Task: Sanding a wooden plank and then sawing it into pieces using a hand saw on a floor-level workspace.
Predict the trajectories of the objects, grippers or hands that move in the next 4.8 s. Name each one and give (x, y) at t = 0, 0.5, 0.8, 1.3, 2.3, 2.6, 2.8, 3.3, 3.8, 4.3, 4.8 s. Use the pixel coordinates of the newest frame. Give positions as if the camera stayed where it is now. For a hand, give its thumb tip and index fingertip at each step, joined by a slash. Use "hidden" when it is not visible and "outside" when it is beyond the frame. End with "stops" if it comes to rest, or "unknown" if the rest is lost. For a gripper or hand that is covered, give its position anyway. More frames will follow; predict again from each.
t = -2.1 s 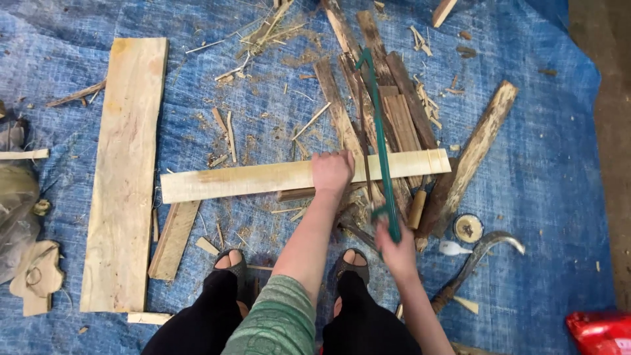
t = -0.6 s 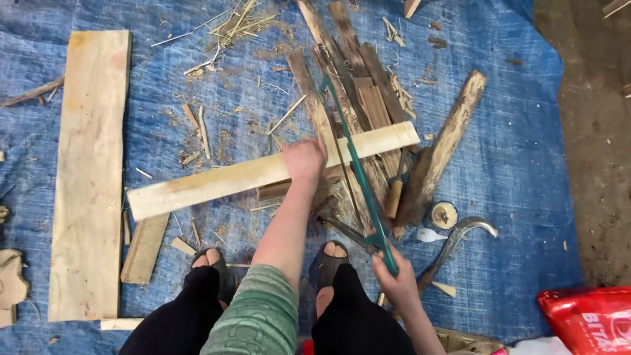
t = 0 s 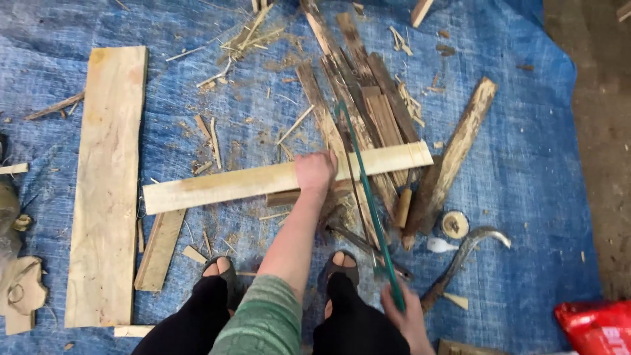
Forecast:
long narrow pale wooden plank: (289, 177) (289, 179) (291, 178) (290, 177) (295, 177) (296, 176) (301, 167) (280, 178) (293, 173) (299, 168) (272, 174)
green-framed hacksaw: (367, 202) (367, 200) (368, 169) (367, 169) (436, 133) (495, 165) (499, 195) (470, 190) (411, 175) (404, 177) (382, 167)
left hand: (332, 149)/(326, 172) (335, 153)/(327, 174) (335, 154)/(329, 169) (335, 155)/(329, 164) (339, 154)/(329, 175) (360, 176)/(333, 165) (343, 169)/(344, 165) (330, 173)/(331, 174) (339, 184)/(347, 166) (284, 201)/(301, 151) (260, 200)/(262, 164)
right hand: (384, 291)/(382, 280) (378, 292)/(379, 294) (373, 254)/(372, 243) (375, 256)/(375, 255) (410, 237)/(413, 243) (447, 272)/(444, 277) (453, 279)/(452, 288) (435, 273)/(433, 280) (397, 270)/(398, 275) (393, 266)/(393, 269) (383, 260)/(382, 264)

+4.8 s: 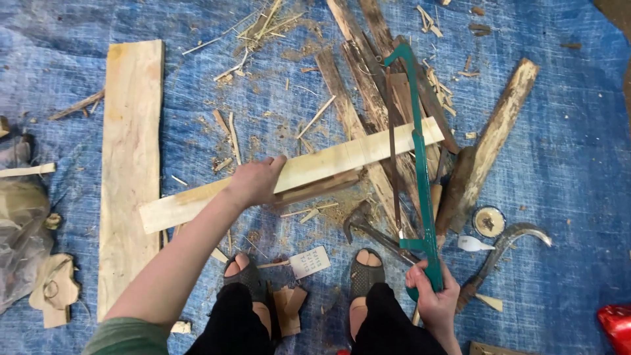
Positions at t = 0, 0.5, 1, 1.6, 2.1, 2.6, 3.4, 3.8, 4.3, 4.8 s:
green-framed hacksaw: (414, 166) (382, 158) (381, 160) (378, 174) (387, 192) (387, 195) (374, 164) (376, 171) (371, 168) (383, 185)
left hand: (282, 201)/(283, 162) (336, 145)/(323, 162) (340, 144)/(331, 169) (340, 142)/(332, 172) (341, 141)/(335, 172) (341, 141)/(335, 174) (342, 140)/(336, 173) (341, 141)/(335, 172) (336, 137)/(333, 171) (342, 137)/(340, 168)
right hand: (416, 267)/(414, 271) (392, 256)/(390, 263) (393, 253)/(390, 259) (403, 269)/(404, 247) (411, 289)/(411, 272) (408, 292)/(405, 282) (392, 251)/(385, 244) (395, 262)/(394, 271) (397, 251)/(399, 218) (410, 278)/(415, 253)

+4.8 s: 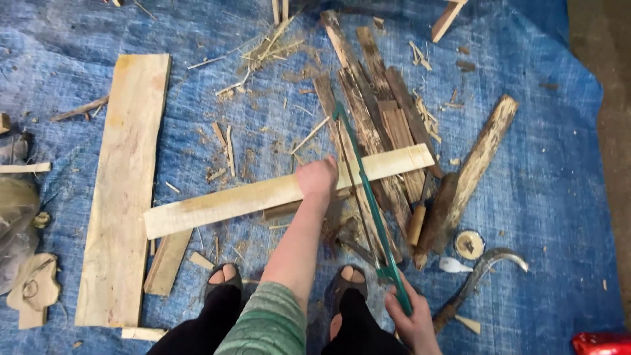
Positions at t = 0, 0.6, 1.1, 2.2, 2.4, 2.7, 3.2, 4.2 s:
long narrow pale wooden plank: (290, 189) (293, 189) (295, 190) (297, 194) (299, 189) (298, 187) (300, 190) (301, 196)
green-framed hacksaw: (368, 202) (362, 177) (358, 148) (368, 181) (366, 157) (432, 236) (449, 195) (404, 203)
left hand: (331, 155)/(328, 183) (333, 157)/(330, 186) (334, 159)/(332, 187) (344, 161)/(339, 191) (338, 162)/(336, 186) (344, 158)/(337, 186) (349, 162)/(332, 178) (344, 166)/(336, 193)
right hand: (389, 292)/(395, 269) (374, 251)/(368, 244) (365, 220)/(366, 230) (380, 256)/(384, 235) (372, 231)/(370, 220) (434, 331)/(433, 318) (433, 242)/(443, 227) (318, 271)/(325, 262)

